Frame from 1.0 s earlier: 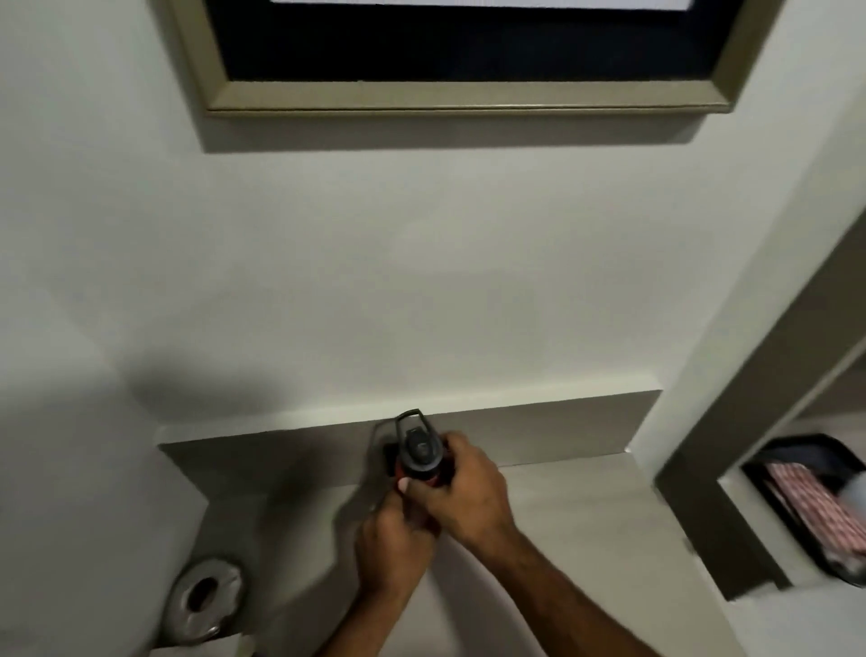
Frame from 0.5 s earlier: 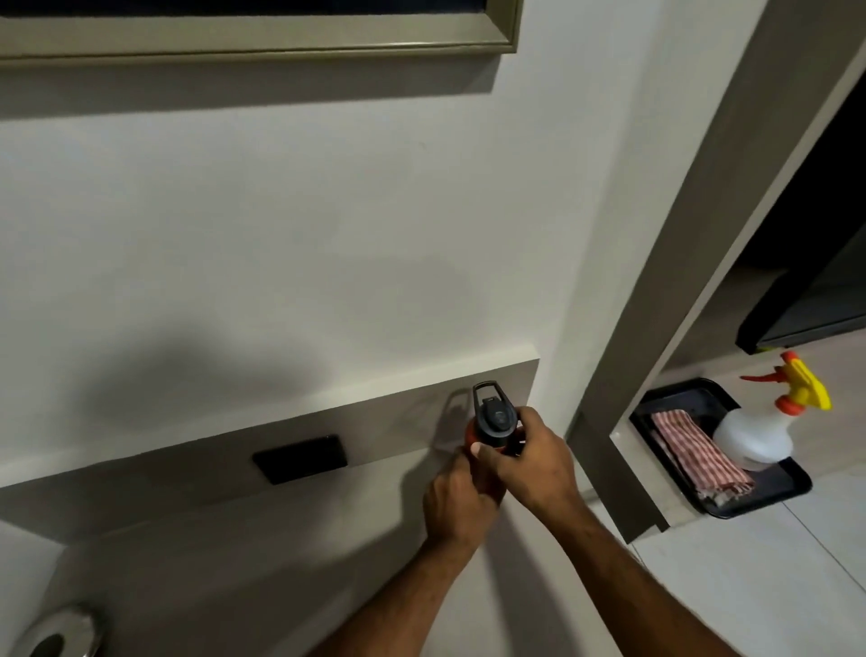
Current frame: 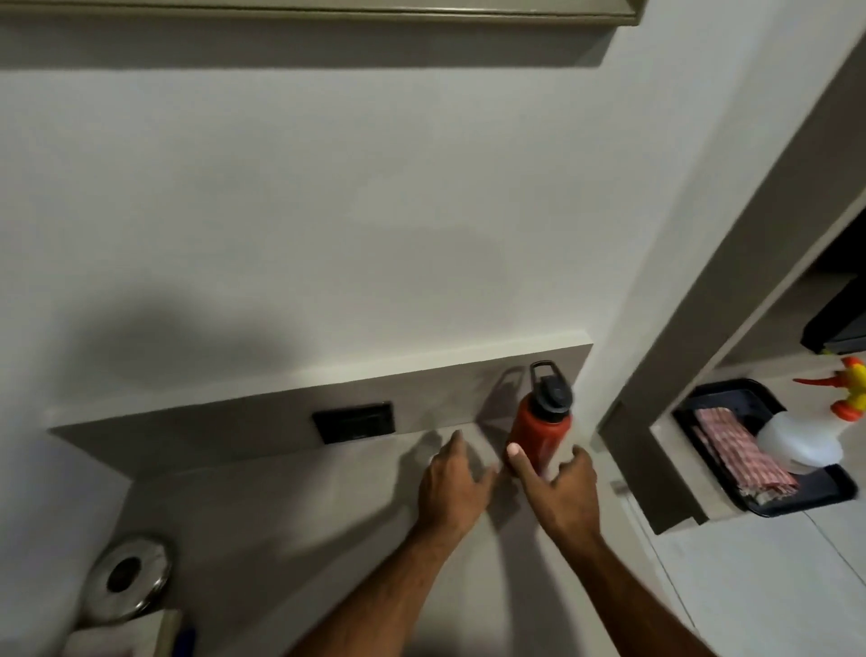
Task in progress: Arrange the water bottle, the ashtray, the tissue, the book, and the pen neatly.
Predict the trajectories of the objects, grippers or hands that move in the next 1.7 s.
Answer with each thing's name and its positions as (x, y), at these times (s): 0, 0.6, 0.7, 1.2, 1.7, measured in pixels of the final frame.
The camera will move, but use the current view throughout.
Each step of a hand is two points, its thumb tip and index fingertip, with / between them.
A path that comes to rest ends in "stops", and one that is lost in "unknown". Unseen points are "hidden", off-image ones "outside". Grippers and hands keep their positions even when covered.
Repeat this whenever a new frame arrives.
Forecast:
round steel ashtray: (127, 578) (129, 573) (133, 569) (248, 514) (224, 529)
left hand: (495, 463)/(455, 431) (104, 570)/(95, 583) (116, 562)/(109, 561) (235, 509)/(232, 496) outside
right hand: (510, 448)/(565, 443) (139, 544)/(158, 536) (142, 544)/(154, 535) (270, 506)/(260, 507) (87, 642)/(92, 649)

